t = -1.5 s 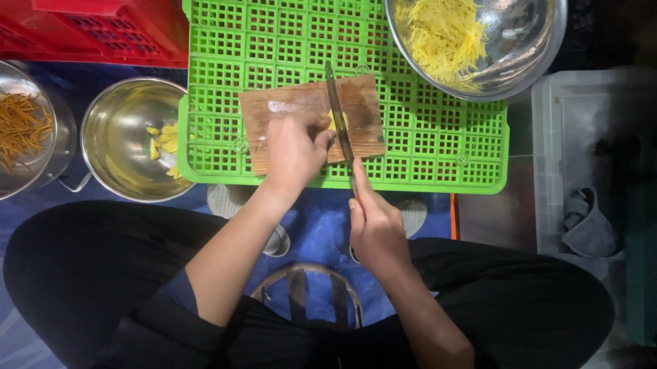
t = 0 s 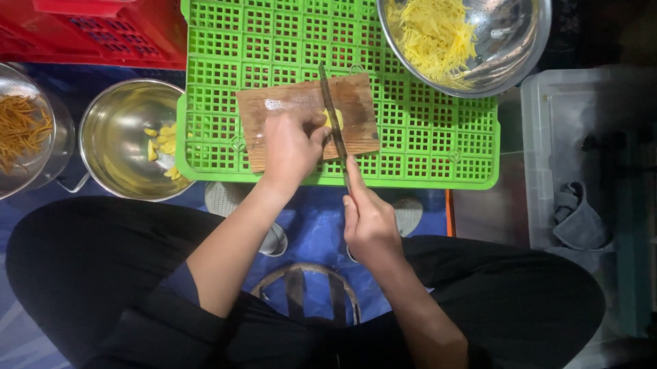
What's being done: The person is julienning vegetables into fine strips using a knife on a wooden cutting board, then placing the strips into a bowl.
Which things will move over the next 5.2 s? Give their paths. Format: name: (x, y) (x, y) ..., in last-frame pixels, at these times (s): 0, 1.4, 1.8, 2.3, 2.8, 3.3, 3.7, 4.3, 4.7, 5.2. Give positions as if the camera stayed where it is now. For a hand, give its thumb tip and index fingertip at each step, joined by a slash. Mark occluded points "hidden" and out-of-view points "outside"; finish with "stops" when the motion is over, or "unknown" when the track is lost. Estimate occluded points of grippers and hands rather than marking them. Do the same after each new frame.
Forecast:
knife with red handle: (339, 141) (330, 119) (338, 146) (338, 145) (332, 129) (329, 120) (338, 145) stops
right hand: (349, 198)/(349, 158) (342, 171)/(341, 131) (347, 197)/(350, 158) (348, 200)/(348, 161) (343, 185)/(342, 146) (340, 175)/(340, 134) (346, 199)/(349, 158) (347, 203)/(348, 162) stops

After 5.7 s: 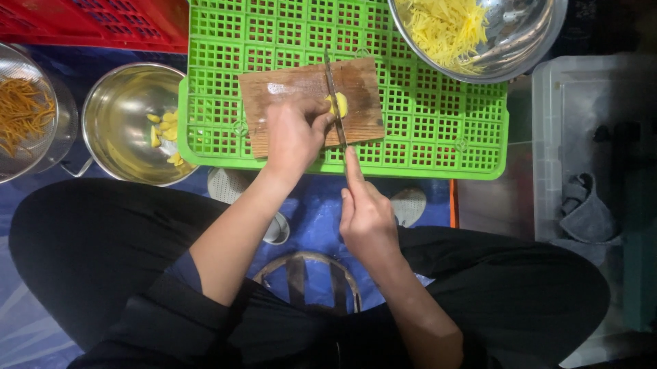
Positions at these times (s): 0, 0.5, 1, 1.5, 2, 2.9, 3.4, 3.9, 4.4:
knife with red handle: (341, 131) (336, 115) (340, 123) (340, 124) (335, 107) (339, 132) stops
right hand: (348, 191)/(348, 149) (345, 173)/(346, 131) (347, 179)/(351, 138) (348, 182)/(348, 140) (343, 166)/(345, 124) (346, 184)/(347, 141) (350, 189)/(352, 146) stops

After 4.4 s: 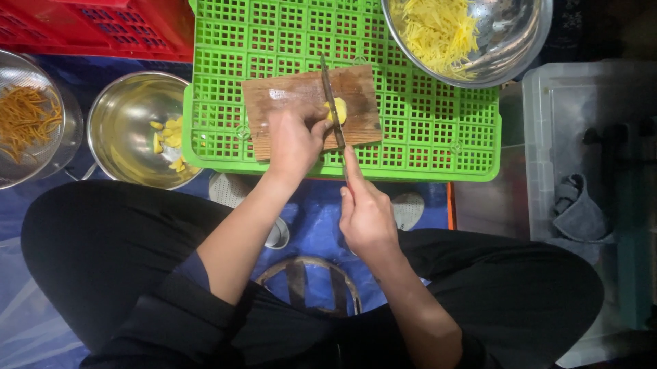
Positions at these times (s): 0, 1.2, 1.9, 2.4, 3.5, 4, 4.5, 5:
knife with red handle: (340, 135) (339, 128) (339, 136) (332, 111) (339, 134) stops
right hand: (347, 190)/(348, 148) (349, 183)/(351, 143) (348, 190)/(346, 149) (342, 166)/(342, 128) (349, 191)/(349, 149) (348, 187)/(347, 145) (347, 182)/(349, 142) (349, 188)/(349, 149)

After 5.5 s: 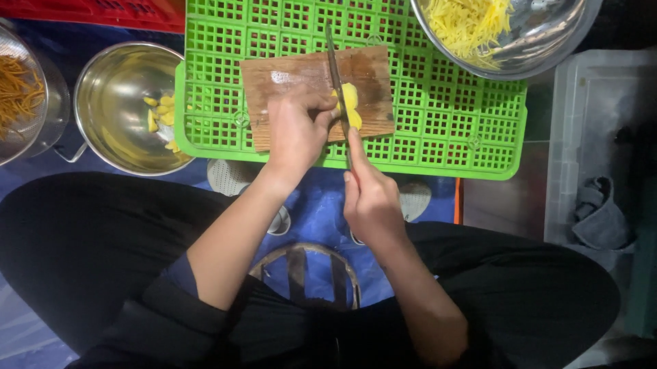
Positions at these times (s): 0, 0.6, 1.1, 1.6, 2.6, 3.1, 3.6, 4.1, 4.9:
knife with red handle: (344, 113) (345, 124) (348, 129) (344, 120) (328, 105) (342, 111) (361, 133) (412, 131) (383, 136)
peeled ginger chunk: (336, 99) (335, 98) (335, 100) (334, 101) (289, 92) (284, 92) (278, 93) stops
stack of ginger slices: (350, 95) (350, 95) (350, 95) (350, 95) (350, 95) (350, 95) (352, 97) (356, 89) (368, 86)
stack of ginger slices: (355, 120) (355, 120) (355, 120) (355, 120) (355, 120) (355, 120) (355, 120) (355, 120) (318, 118)
left hand: (337, 112)/(336, 105) (337, 111)/(334, 105) (336, 110)/(336, 102) (336, 111)/(335, 103) (285, 100)/(289, 90) (315, 99)/(320, 86) (339, 80)/(347, 68) (343, 140)/(348, 124) (316, 134)/(318, 123)
right hand: (353, 175)/(353, 131) (350, 181)/(356, 138) (356, 192)/(360, 147) (352, 184)/(355, 138) (342, 167)/(337, 121) (367, 171)/(346, 136) (400, 174)/(361, 146) (437, 191)/(424, 148) (391, 196)/(392, 151)

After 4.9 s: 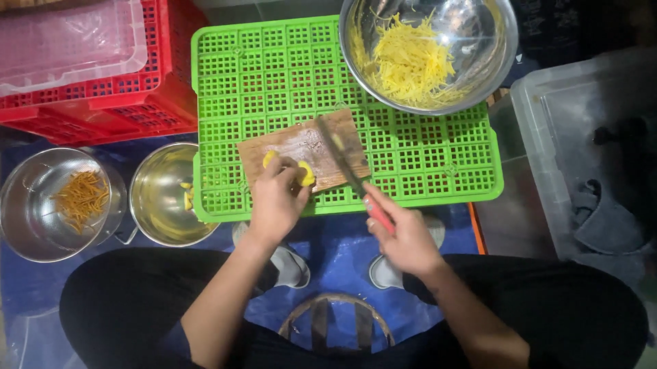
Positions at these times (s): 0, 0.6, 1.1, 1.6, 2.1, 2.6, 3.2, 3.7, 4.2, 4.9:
knife with red handle: (354, 179) (342, 185) (337, 186) (333, 188) (332, 188) (331, 189) (331, 192) (330, 194) (324, 182) (321, 177)
stack of ginger slices: (305, 174) (311, 167) (319, 167) (313, 165) (308, 163) (310, 164) stops
left hand: (305, 188)/(304, 179) (319, 183)/(310, 169) (325, 177)/(316, 162) (321, 178)/(312, 169) (305, 172)/(305, 158) (316, 173)/(312, 169) (318, 172)/(318, 168) (315, 169)/(317, 172) stops
right hand: (372, 230)/(365, 190) (358, 234)/(347, 195) (357, 232)/(347, 198) (354, 236)/(346, 202) (351, 235)/(346, 200) (349, 235)/(345, 199) (348, 241)/(342, 201) (345, 241)/(338, 201) (343, 231)/(335, 196) (340, 223)/(329, 190)

